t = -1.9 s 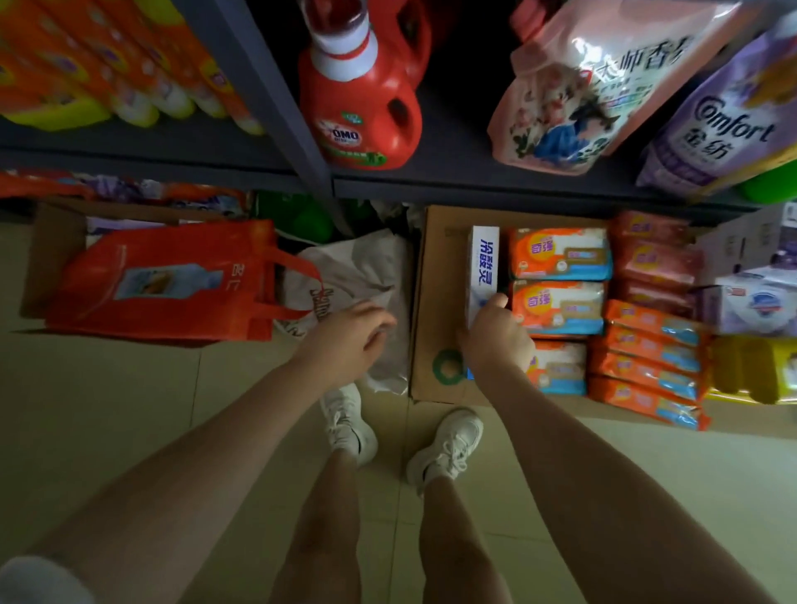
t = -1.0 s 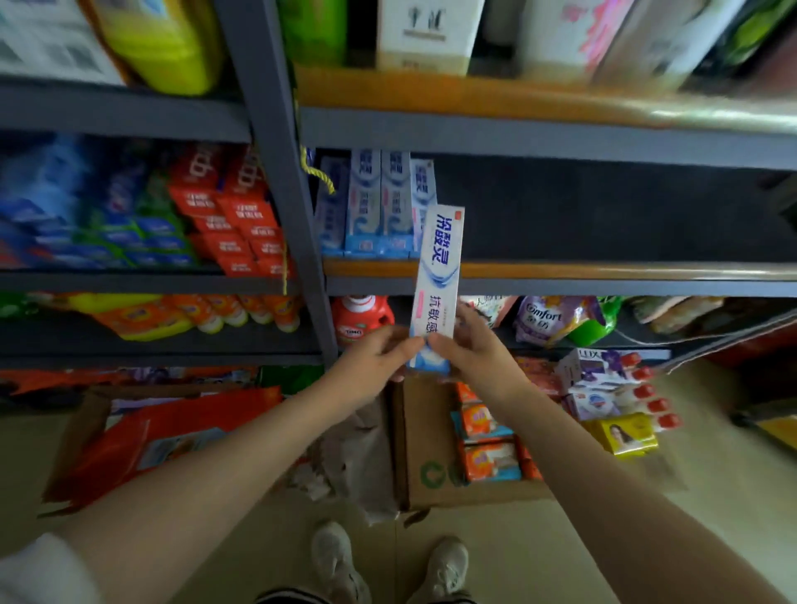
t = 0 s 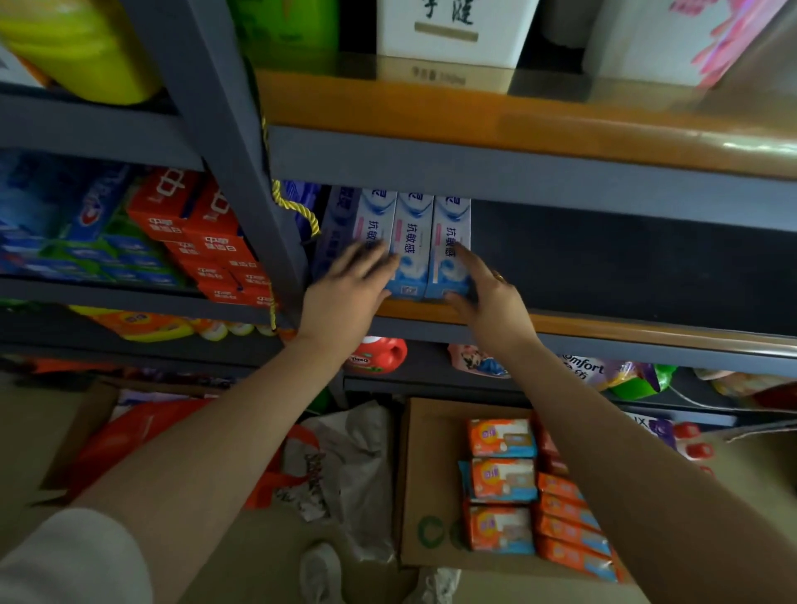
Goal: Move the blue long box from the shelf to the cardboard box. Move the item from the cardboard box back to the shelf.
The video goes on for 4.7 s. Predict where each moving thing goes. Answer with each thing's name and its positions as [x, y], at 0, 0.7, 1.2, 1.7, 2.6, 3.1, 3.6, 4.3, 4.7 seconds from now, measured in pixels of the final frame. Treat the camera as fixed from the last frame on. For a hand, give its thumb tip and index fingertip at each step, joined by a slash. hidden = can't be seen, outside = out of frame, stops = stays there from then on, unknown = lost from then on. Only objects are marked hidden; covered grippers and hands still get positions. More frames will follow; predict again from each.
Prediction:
blue and white toothpaste box: [451, 243] [447, 249] [447, 249] [447, 249] [447, 249] [447, 249] [447, 249] [449, 228] [452, 190]
orange and blue soap pack: [502, 437] [502, 437] [502, 437] [497, 437] [501, 406] [567, 274] [534, 211] [482, 158] [482, 158]
orange and blue soap pack: [503, 479] [503, 479] [503, 479] [503, 479] [496, 492] [608, 355] [638, 287] [550, 262] [536, 232]
left hand: [378, 299]/[388, 264] [423, 419]/[436, 409] [475, 447]/[473, 421] [486, 455]/[472, 419] [494, 429]/[484, 395] [564, 312]/[562, 277] [544, 241]/[537, 210] [481, 298]/[480, 239] [487, 284]/[474, 230]
right hand: [447, 290]/[453, 239] [549, 410]/[541, 395] [561, 495]/[550, 477] [537, 480]/[523, 461] [509, 501]/[502, 467] [605, 374]/[625, 344] [636, 297]/[660, 258] [546, 269]/[554, 230] [527, 251]/[545, 190]

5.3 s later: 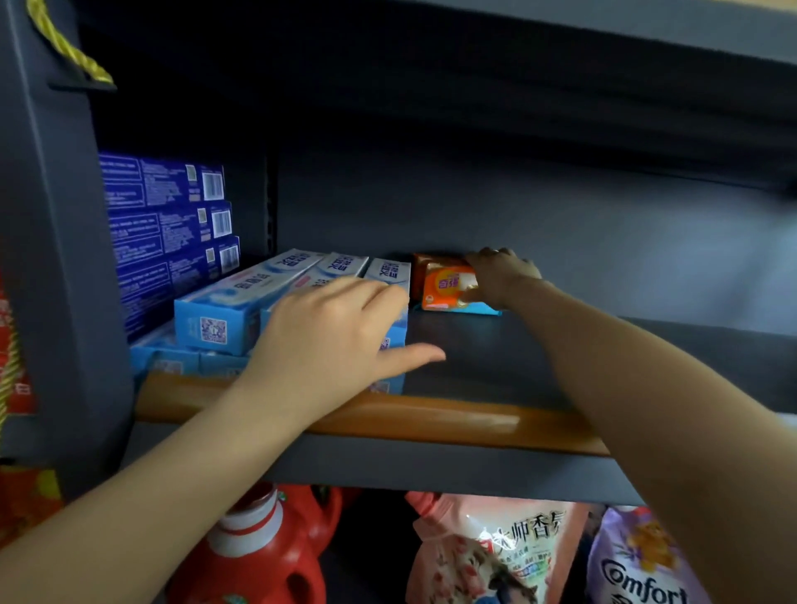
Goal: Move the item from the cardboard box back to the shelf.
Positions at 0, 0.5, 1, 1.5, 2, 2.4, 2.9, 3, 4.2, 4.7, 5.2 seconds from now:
orange and blue soap pack: outside outside outside outside outside outside outside outside outside [707, 579] [539, 297]
orange and blue soap pack: outside outside outside outside outside outside outside outside outside outside [425, 317]
left hand: [441, 339]/[385, 314] [410, 323]/[406, 308] [474, 537]/[489, 505] outside outside outside outside outside outside [480, 591]/[431, 494] [432, 316]/[373, 254]
right hand: [458, 296]/[464, 255] [477, 290]/[469, 286] outside outside outside outside outside outside outside [644, 511]/[642, 421] [497, 276]/[508, 249]

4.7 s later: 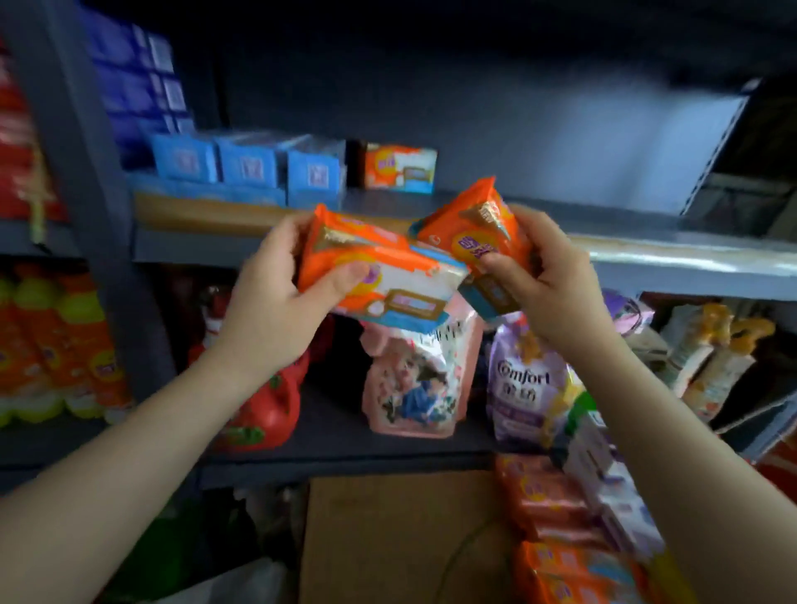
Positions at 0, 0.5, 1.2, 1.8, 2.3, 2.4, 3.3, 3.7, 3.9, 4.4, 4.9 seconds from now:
orange and blue soap pack: [479, 247] [433, 137] [411, 160] [352, 106] stops
orange and blue soap pack: [380, 270] [349, 153] [347, 156] [445, 185] [420, 187] [402, 185] [415, 162] [415, 162] [415, 162] [416, 177] [410, 180]
left hand: [365, 262]/[342, 227] [351, 145]/[308, 107] [331, 142]/[303, 115] [335, 172]/[327, 177] [332, 169]/[322, 187] [325, 166]/[319, 185] [259, 155]/[261, 128] [268, 172]/[279, 128] [265, 174]/[277, 142] [343, 195]/[330, 166] [344, 192]/[334, 162]
right hand: [478, 255]/[488, 212] [415, 139]/[428, 121] [382, 130]/[386, 120] [443, 187]/[440, 148] [423, 168]/[416, 131] [389, 169]/[369, 133] [326, 169]/[300, 140] [325, 175]/[304, 138] [322, 174]/[305, 137] [439, 168]/[434, 137] [416, 186]/[424, 159]

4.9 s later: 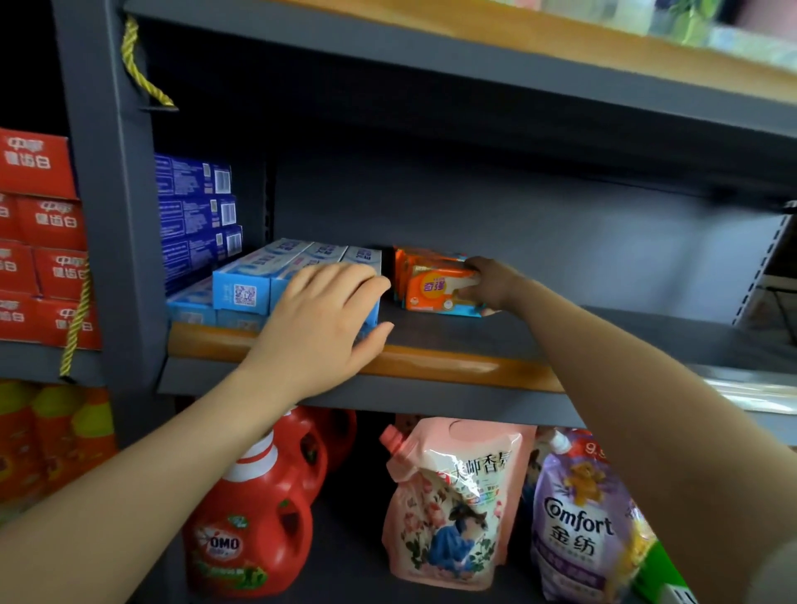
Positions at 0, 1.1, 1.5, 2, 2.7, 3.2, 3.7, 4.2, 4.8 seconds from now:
orange and blue soap pack: [446, 289] [441, 305] [441, 305] [441, 305] [441, 305] [441, 305] [441, 305] hidden hidden
orange and blue soap pack: hidden outside outside outside outside [488, 517] [488, 259] [457, 299] [406, 282]
orange and blue soap pack: hidden outside outside outside outside outside [643, 307] [579, 269] [479, 308]
left hand: [384, 318]/[375, 284] outside outside outside outside [471, 531]/[447, 466] [485, 245]/[457, 215] [446, 284]/[442, 246] [396, 304]/[388, 295]
right hand: [452, 294]/[460, 266] outside outside outside outside outside/[621, 578] [641, 265]/[643, 240] [568, 245]/[571, 196] [467, 297]/[454, 256]

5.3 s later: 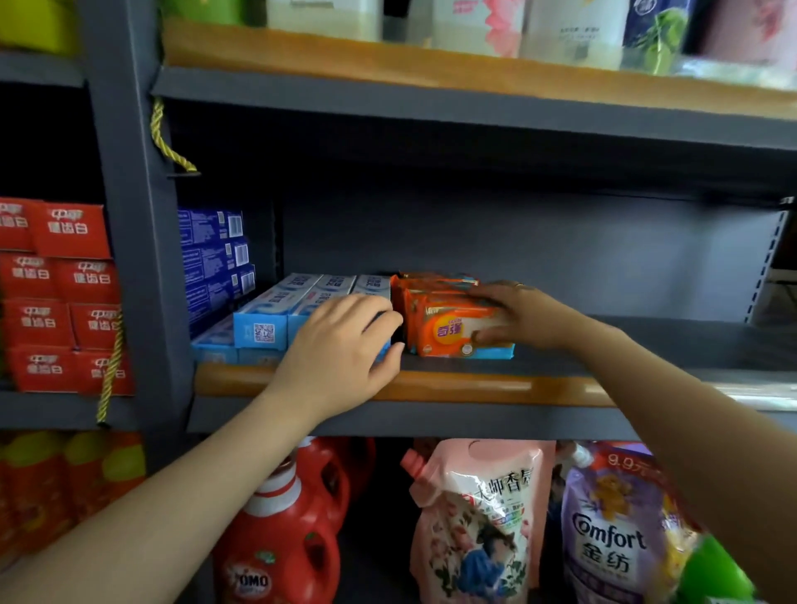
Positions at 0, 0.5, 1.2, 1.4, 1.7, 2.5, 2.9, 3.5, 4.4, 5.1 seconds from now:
orange and blue soap pack: [463, 325] [444, 322] [447, 325] [447, 325] [447, 325] [447, 325] [447, 325] [447, 325] hidden hidden
orange and blue soap pack: outside outside outside outside outside outside outside [697, 560] [599, 363] [525, 294]
orange and blue soap pack: outside outside outside outside outside outside outside [519, 479] [478, 324] [465, 342]
left hand: [394, 339]/[392, 324] [394, 339]/[391, 325] [399, 359]/[410, 340] [495, 513]/[510, 492] outside outside outside [497, 425]/[479, 420] [482, 297]/[448, 259] [432, 355]/[405, 332]
right hand: [468, 336]/[460, 284] [438, 332]/[448, 277] [511, 376]/[503, 375] [611, 575]/[597, 564] outside outside outside [668, 494]/[648, 498] [581, 321]/[573, 321] [509, 298]/[499, 234]

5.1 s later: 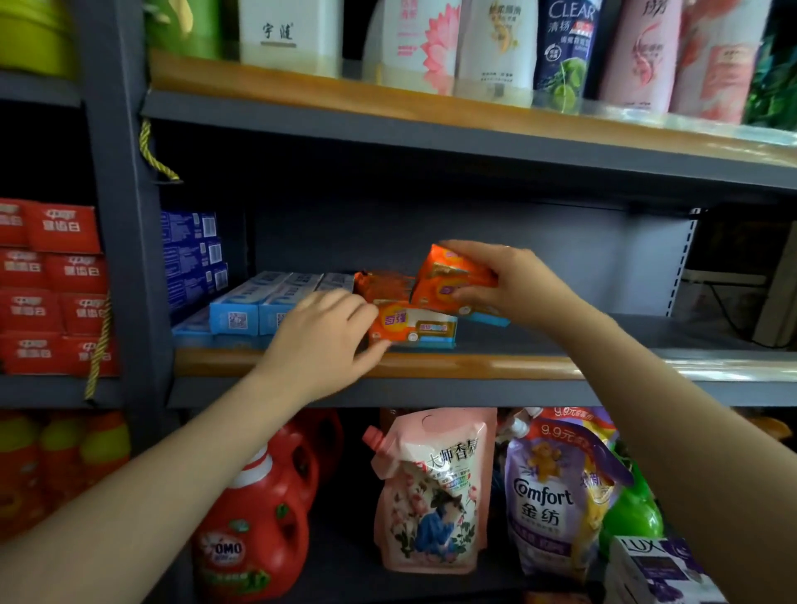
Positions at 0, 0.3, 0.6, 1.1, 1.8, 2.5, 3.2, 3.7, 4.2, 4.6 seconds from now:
orange and blue soap pack: [461, 285] [424, 317] [403, 327] [415, 331] [401, 329] [401, 329] [401, 329] [401, 329] hidden hidden
orange and blue soap pack: [413, 326] [367, 310] hidden hidden hidden hidden hidden hidden hidden hidden
orange and blue soap pack: outside outside outside outside outside outside [600, 416] [454, 305] [420, 330] [425, 332]
left hand: [385, 336]/[364, 319] [364, 337]/[345, 305] [358, 339]/[344, 306] [357, 339]/[349, 306] [410, 453]/[426, 433] outside [419, 449]/[429, 369] [404, 401]/[399, 340] [394, 403]/[400, 342] [404, 407]/[407, 350]
right hand: [449, 289]/[442, 236] [405, 315]/[396, 277] [387, 316]/[377, 283] [433, 291]/[428, 303] [542, 471]/[523, 465] outside [590, 426]/[578, 396] [440, 296]/[426, 267] [413, 325]/[406, 298] [472, 326]/[473, 329]

